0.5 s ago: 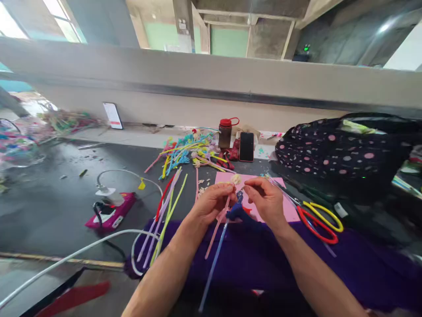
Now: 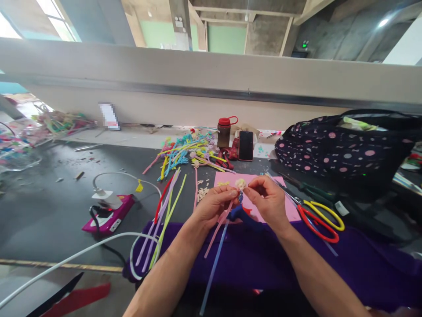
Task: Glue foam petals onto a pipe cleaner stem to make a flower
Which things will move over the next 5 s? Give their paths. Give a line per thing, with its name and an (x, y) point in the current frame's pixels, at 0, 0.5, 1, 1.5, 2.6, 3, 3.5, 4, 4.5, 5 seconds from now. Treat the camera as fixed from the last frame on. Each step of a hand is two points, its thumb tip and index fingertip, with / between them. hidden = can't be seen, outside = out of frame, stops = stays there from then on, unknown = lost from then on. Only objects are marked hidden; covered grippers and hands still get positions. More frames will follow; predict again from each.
pink pipe cleaner stem with cream foam flower: (226, 213) (224, 212) (224, 212) (224, 212) (225, 208) (225, 207) (235, 190) (235, 190) (199, 200) (223, 212)
left hand: (238, 194)/(237, 197) (236, 192)/(236, 198) (238, 193)/(237, 198) (238, 193)/(237, 200) (237, 194)/(235, 198) (238, 195)/(235, 199) (236, 192)/(233, 194) (233, 191)/(233, 192) (205, 178)/(205, 180) (221, 187)/(218, 188)
right hand: (245, 190)/(251, 190) (258, 180)/(253, 182) (252, 184)/(250, 181) (259, 179)/(257, 182) (248, 190)/(248, 191) (248, 191)/(248, 192) (256, 186)/(250, 183) (255, 187)/(249, 182) (243, 196)/(238, 198) (230, 209)/(226, 210)

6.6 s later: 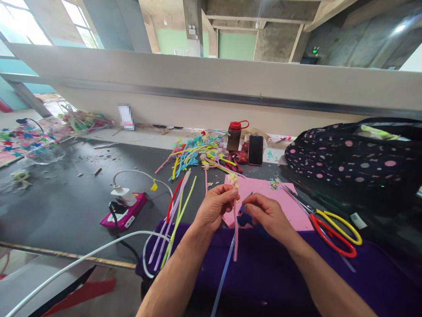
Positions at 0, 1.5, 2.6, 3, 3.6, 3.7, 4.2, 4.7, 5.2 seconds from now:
pink pipe cleaner stem with cream foam flower: (235, 214) (226, 213) stops
blue hot glue gun: (245, 217) (276, 195) (268, 209) (264, 211) (262, 209) (261, 208) (261, 207) stops
left hand: (239, 192)/(235, 196) (221, 182)/(221, 187) (231, 187)/(228, 193) stops
right hand: (248, 206)/(244, 208) (282, 196)/(266, 191) (281, 223)/(257, 211) (276, 225)/(257, 209) (275, 222)/(257, 208) (274, 222)/(257, 209) (271, 221)/(255, 211) (269, 220)/(254, 215) (269, 219)/(257, 226)

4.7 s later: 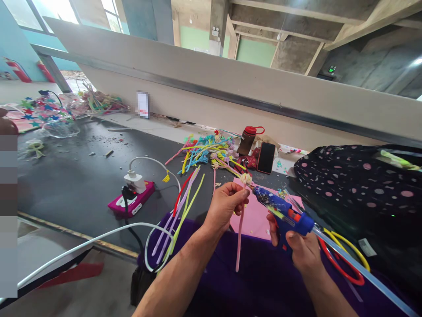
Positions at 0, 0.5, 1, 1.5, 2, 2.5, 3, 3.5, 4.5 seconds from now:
pink pipe cleaner stem with cream foam flower: (241, 218) (241, 219) (241, 219) (239, 222) (215, 202) (217, 202) (219, 205) (220, 206) (229, 203)
blue hot glue gun: (284, 214) (282, 213) (282, 214) (297, 216) (262, 221) (258, 223) stops
left hand: (250, 190)/(244, 195) (250, 190)/(244, 196) (249, 190)/(244, 196) (248, 189)/(244, 198) (216, 174)/(213, 179) (220, 176)/(217, 180) (224, 177)/(221, 184) (226, 178)/(222, 184) (231, 181)/(227, 185)
right hand: (287, 231)/(268, 222) (285, 229)/(270, 234) (286, 230)/(272, 238) (301, 231)/(281, 220) (266, 232)/(269, 222) (261, 217)/(257, 215) (230, 205)/(226, 206) (231, 196)/(230, 198) (238, 188)/(237, 191)

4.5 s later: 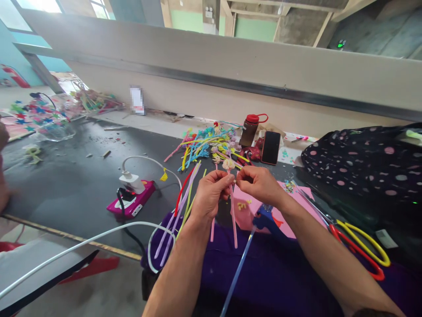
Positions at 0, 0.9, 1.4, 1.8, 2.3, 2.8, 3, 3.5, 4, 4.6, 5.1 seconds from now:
pink pipe cleaner stem with cream foam flower: (232, 201) (242, 217) (240, 216) (242, 216) (243, 219) (243, 220) (244, 218) (231, 221) (231, 224) stops
small cream foam petal: (236, 180) (244, 185) (241, 182) (242, 183) (243, 184) (243, 184) (246, 185) (263, 187) (259, 192) stops
left hand: (233, 176)/(229, 181) (246, 184)/(238, 185) (242, 182)/(235, 182) (242, 182)/(236, 182) (244, 184)/(236, 184) (244, 185)/(237, 184) (246, 184)/(240, 187) (256, 199)/(251, 202) (254, 204)/(251, 206) stops
right hand: (242, 184)/(241, 187) (248, 187)/(247, 189) (245, 183)/(244, 186) (245, 185)/(244, 187) (246, 185)/(247, 188) (248, 187)/(245, 189) (253, 184)/(250, 187) (269, 185)/(266, 190) (267, 192)/(264, 198) stops

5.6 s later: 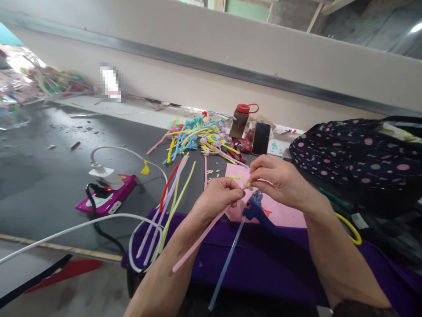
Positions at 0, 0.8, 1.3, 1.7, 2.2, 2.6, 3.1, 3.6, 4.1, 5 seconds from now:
pink pipe cleaner stem with cream foam flower: (218, 217) (218, 211) (221, 205) (213, 202) (222, 204) (226, 207) (225, 208) (225, 208) (225, 209) (226, 199)
left hand: (243, 195)/(241, 198) (244, 183)/(235, 186) (240, 179)/(232, 183) (232, 174)/(227, 182) (240, 178)/(235, 181) (244, 183)/(240, 185) (244, 185)/(241, 186) (244, 185)/(241, 186) (244, 185)/(242, 187) (239, 180)/(237, 181)
right hand: (255, 180)/(252, 186) (250, 184)/(251, 186) (288, 162)/(285, 164) (268, 169)/(261, 170) (256, 175)/(258, 162) (255, 181)/(251, 165) (254, 179)/(249, 168) (255, 177)/(250, 167) (255, 176)/(250, 169) (247, 184)/(241, 185)

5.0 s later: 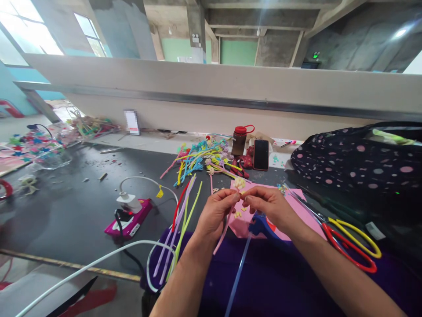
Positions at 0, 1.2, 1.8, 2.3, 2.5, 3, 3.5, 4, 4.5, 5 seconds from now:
pink pipe cleaner stem with cream foam flower: (229, 214) (229, 218) (220, 213) (218, 211) (220, 211) (223, 213) (225, 210) (227, 212) (231, 229) (233, 232)
blue hot glue gun: (260, 225) (260, 225) (260, 225) (260, 225) (260, 225) (261, 223) (280, 207) (275, 219) stops
left hand: (240, 196)/(239, 197) (232, 190)/(232, 196) (225, 188)/(225, 191) (225, 188)/(225, 191) (228, 190)/(228, 192) (232, 191)/(232, 193) (234, 191)/(233, 196) (235, 192)/(233, 198) (236, 193)/(234, 203) (238, 194)/(236, 205)
right hand: (247, 199)/(243, 200) (264, 182)/(263, 191) (254, 212)/(259, 222) outside unknown

